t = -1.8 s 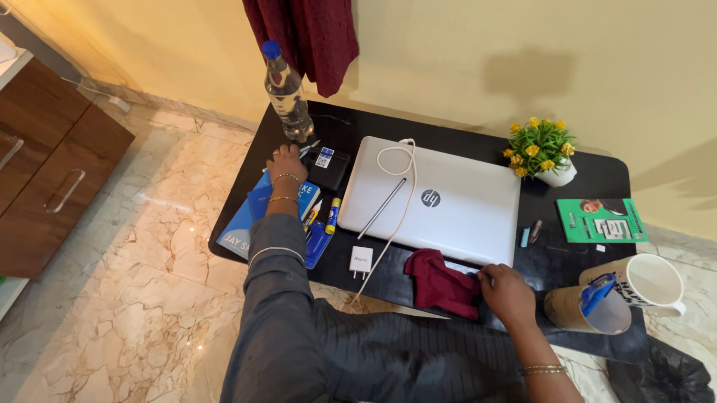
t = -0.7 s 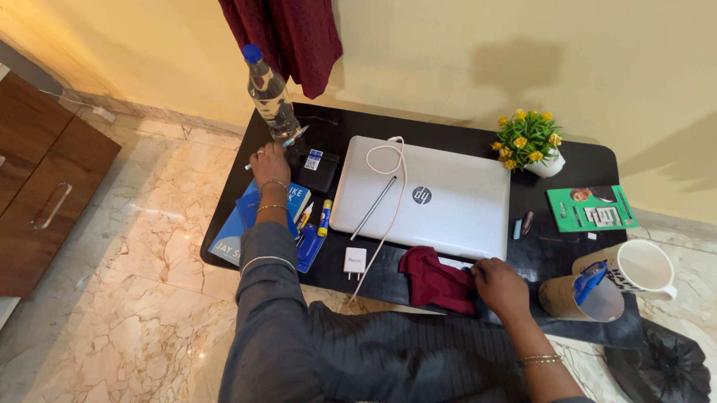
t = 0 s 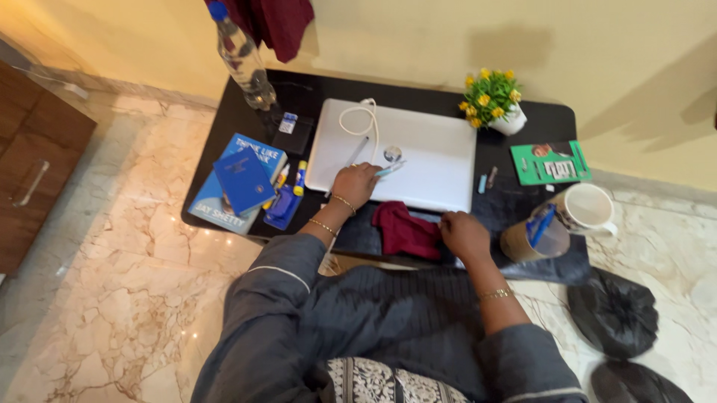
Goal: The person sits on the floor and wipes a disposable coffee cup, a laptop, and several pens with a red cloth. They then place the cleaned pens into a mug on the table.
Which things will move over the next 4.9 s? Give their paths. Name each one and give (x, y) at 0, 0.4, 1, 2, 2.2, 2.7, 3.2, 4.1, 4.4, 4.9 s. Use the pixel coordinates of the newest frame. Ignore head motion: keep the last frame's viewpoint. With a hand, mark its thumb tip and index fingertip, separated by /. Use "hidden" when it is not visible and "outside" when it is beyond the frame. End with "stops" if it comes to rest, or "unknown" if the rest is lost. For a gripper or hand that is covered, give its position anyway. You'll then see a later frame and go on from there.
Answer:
light blue pen: (383, 172) (382, 173) (360, 149) (348, 136) (314, 132) (335, 204) (345, 215) (386, 243) (411, 249) (404, 235)
light blue pen cap: (482, 184) (482, 184) (482, 184) (482, 184) (485, 186) (486, 206) (497, 220) (442, 215) (443, 219) (437, 224)
silver pen: (395, 166) (395, 163) (370, 147) (358, 157) stops
thin dark grey pen: (356, 153) (356, 153) (355, 150) (341, 160) stops
left hand: (376, 177)/(379, 171) (376, 181)/(378, 174) (357, 157)/(356, 150) (349, 145)/(346, 136) (318, 141)/(318, 136) (338, 210)/(337, 201) (351, 217)/(349, 210) (393, 252)/(390, 238) (412, 258)/(409, 246) (407, 244)/(406, 230)
right hand: (441, 223)/(444, 220) (465, 224)/(467, 223) (461, 241)/(468, 233) (471, 200)/(485, 189) (463, 199)/(478, 192) (466, 214)/(481, 217) (472, 227)/(492, 223) (445, 222)/(446, 214) (449, 229)/(447, 219) (451, 228)/(445, 221)

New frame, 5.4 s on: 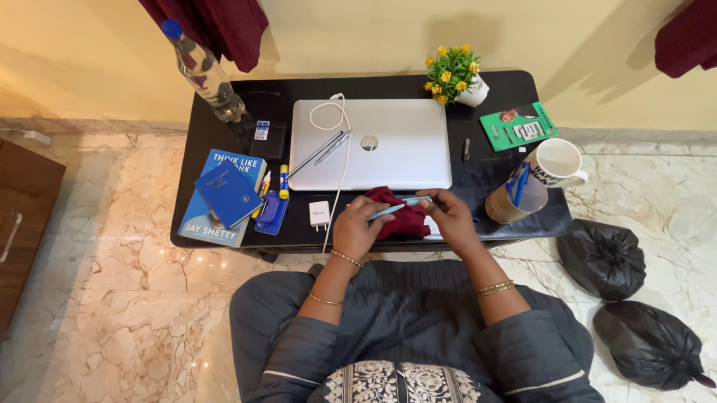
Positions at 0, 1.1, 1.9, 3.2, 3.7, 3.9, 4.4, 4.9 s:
light blue pen: (385, 212) (392, 215) (394, 214) (409, 200) (375, 159) (373, 156) (370, 157) (402, 173)
red cloth: (399, 216) (399, 216) (399, 216) (399, 216) (399, 216) (389, 211) (401, 210) (420, 218)
left hand: (393, 218)/(387, 208) (391, 224)/(385, 192) (396, 224)/(389, 200) (377, 200)/(379, 217) (351, 190)/(361, 192) (351, 191)/(361, 192) (351, 190)/(365, 196) (373, 197)/(382, 204)
right hand: (422, 203)/(418, 197) (410, 215)/(407, 209) (404, 217)/(401, 211) (424, 202)/(426, 192) (408, 241)/(409, 232) (411, 255)/(409, 241) (428, 196)/(433, 183) (438, 193)/(422, 190)

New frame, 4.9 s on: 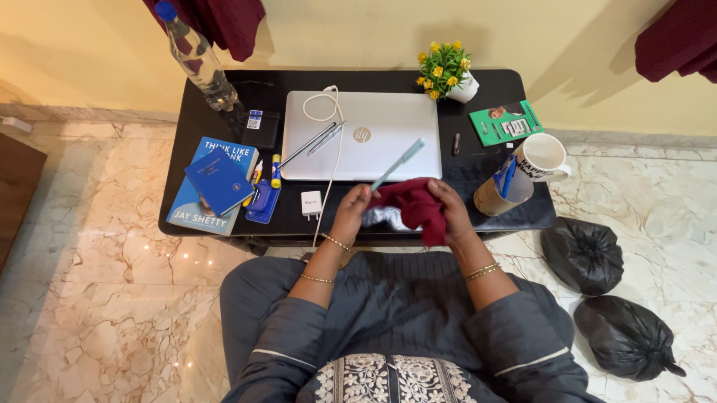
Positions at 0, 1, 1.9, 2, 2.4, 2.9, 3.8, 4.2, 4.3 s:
light blue pen: (397, 165) (397, 184) (469, 170) (468, 169) (465, 173) (470, 173) (348, 265) (252, 224) (248, 223)
red cloth: (414, 207) (433, 271) (475, 245) (474, 246) (471, 255) (482, 288) outside (473, 346) (489, 324)
left hand: (367, 188)/(377, 195) (370, 216)/(378, 214) (342, 298)/(318, 266) (330, 301)/(316, 277) (261, 272)/(256, 270) (253, 271)/(230, 259) (309, 245)/(318, 244) (216, 254)/(226, 245) (227, 257)/(233, 247)
right hand: (432, 183)/(416, 180) (399, 226)/(406, 211) (463, 177)/(464, 175) (464, 176)/(465, 175) (461, 180)/(460, 177) (466, 185)/(460, 180) (377, 290)/(379, 278) (452, 272)/(459, 256) (470, 267)/(482, 253)

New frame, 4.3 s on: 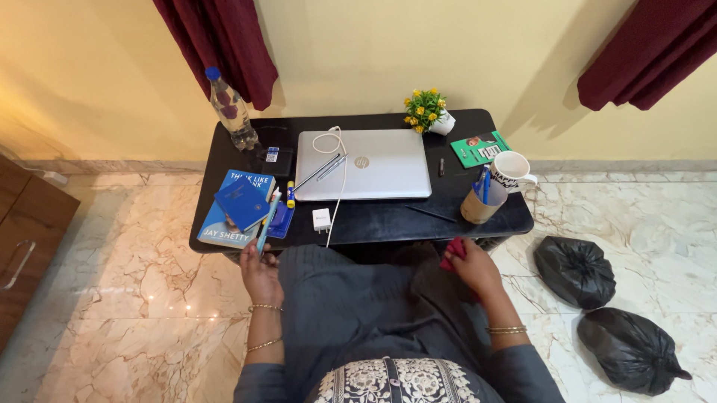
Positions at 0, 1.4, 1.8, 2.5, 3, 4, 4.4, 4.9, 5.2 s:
light blue pen: (268, 222) (265, 220) (264, 225) (249, 216) (357, 218) (360, 223) (365, 206) (377, 206) (351, 199)
red cloth: (453, 253) (476, 240) (479, 242) (477, 263) (459, 263) (440, 215) (369, 221) (390, 221) (400, 218)
left hand: (250, 248)/(255, 242) (262, 221)/(267, 221) (258, 224)/(264, 223) (260, 240)/(259, 229) (351, 243)/(353, 234) (351, 239)/(358, 241) (353, 223)/(354, 221) (364, 216)/(362, 213) (335, 206)/(336, 204)
right hand: (450, 253)/(459, 243) (473, 223)/(473, 217) (471, 226)/(468, 226) (463, 260)/(470, 249) (445, 274)/(462, 268) (443, 201)/(447, 197) (366, 210)/(366, 200) (391, 202)/(389, 202) (406, 195)/(402, 198)

